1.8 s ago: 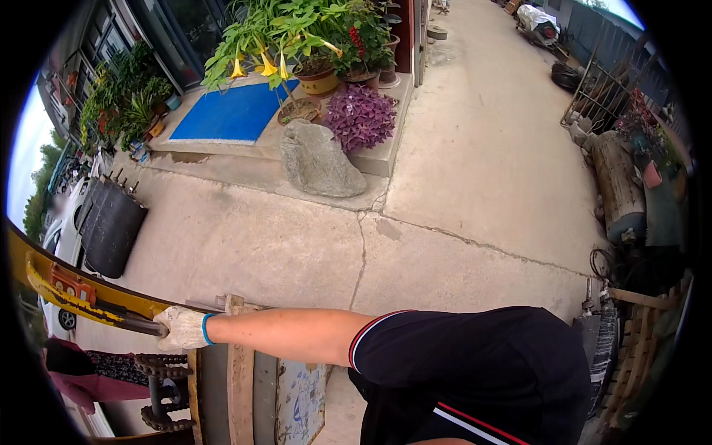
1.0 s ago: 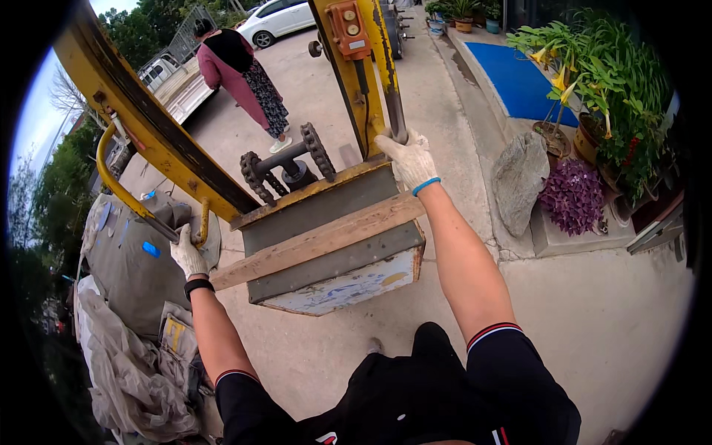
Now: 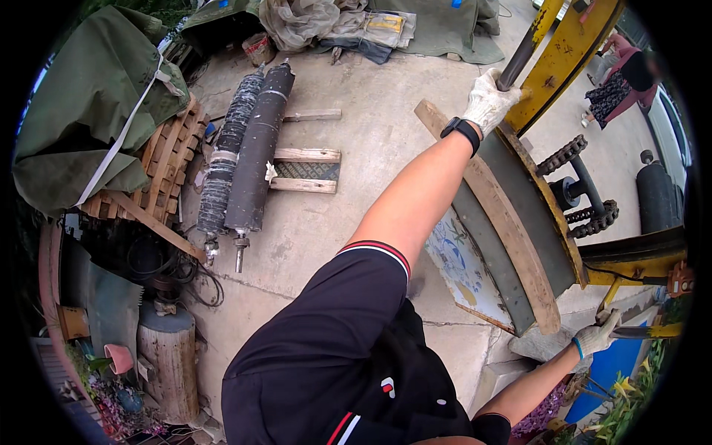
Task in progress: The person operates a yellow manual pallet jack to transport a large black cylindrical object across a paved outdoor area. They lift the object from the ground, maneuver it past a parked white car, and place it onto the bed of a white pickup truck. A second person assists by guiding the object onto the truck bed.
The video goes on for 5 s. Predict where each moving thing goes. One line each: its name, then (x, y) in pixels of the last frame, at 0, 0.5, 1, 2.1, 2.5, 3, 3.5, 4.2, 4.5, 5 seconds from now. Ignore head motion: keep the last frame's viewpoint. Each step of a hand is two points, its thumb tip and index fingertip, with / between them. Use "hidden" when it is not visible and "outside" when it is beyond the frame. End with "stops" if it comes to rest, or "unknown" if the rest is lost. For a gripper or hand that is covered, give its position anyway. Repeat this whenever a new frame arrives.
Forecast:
yellow manual pallet stacker: (540, 206) (549, 232) (525, 257) (456, 414) outside outside outside outside outside outside
left hand: (524, 95)/(508, 88) (495, 99)/(484, 95) (502, 145)/(480, 134) (360, 396)/(350, 374) outside outside outside outside outside outside
right hand: (615, 315)/(612, 312) (623, 327)/(615, 331) (617, 337)/(618, 331) (581, 439)/(584, 431) outside outside outside unknown

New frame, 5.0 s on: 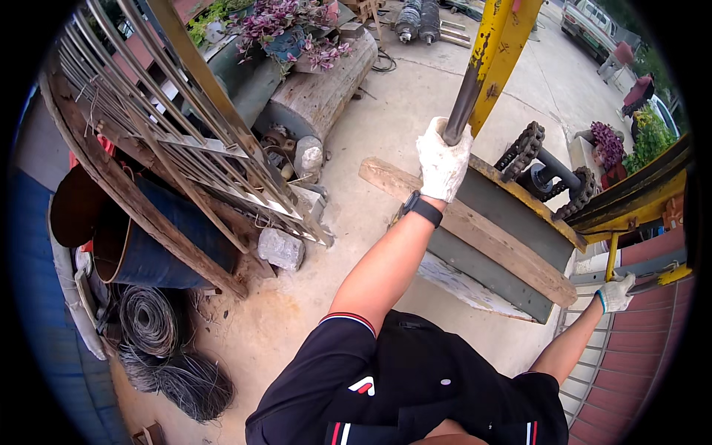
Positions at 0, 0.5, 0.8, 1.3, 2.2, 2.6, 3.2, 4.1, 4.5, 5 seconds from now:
yellow manual pallet stacker: (523, 206) (508, 302) (471, 379) (422, 430) outside outside outside outside outside outside
left hand: (468, 128)/(456, 128) (393, 238)/(388, 239) (375, 349)/(369, 346) outside/(346, 439) outside outside outside outside outside outside
right hand: (628, 272)/(623, 273) (611, 352)/(611, 350) (585, 412)/(583, 408) outside outside outside outside unknown

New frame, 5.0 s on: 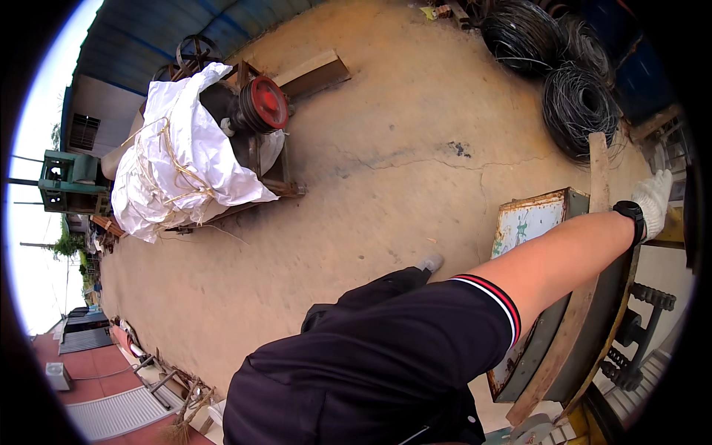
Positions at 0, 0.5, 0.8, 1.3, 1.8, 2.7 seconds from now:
yellow manual pallet stacker: (614, 323) (583, 321) (557, 303) (536, 287) (376, 285) (235, 288)
left hand: (656, 210)/(661, 177) (630, 174)/(626, 125) (612, 142)/(608, 106) (369, 207)/(374, 189) (239, 252)/(241, 250) (229, 248)/(231, 247)
right hand: outside outside outside outside outside (207, 431)/(227, 432)

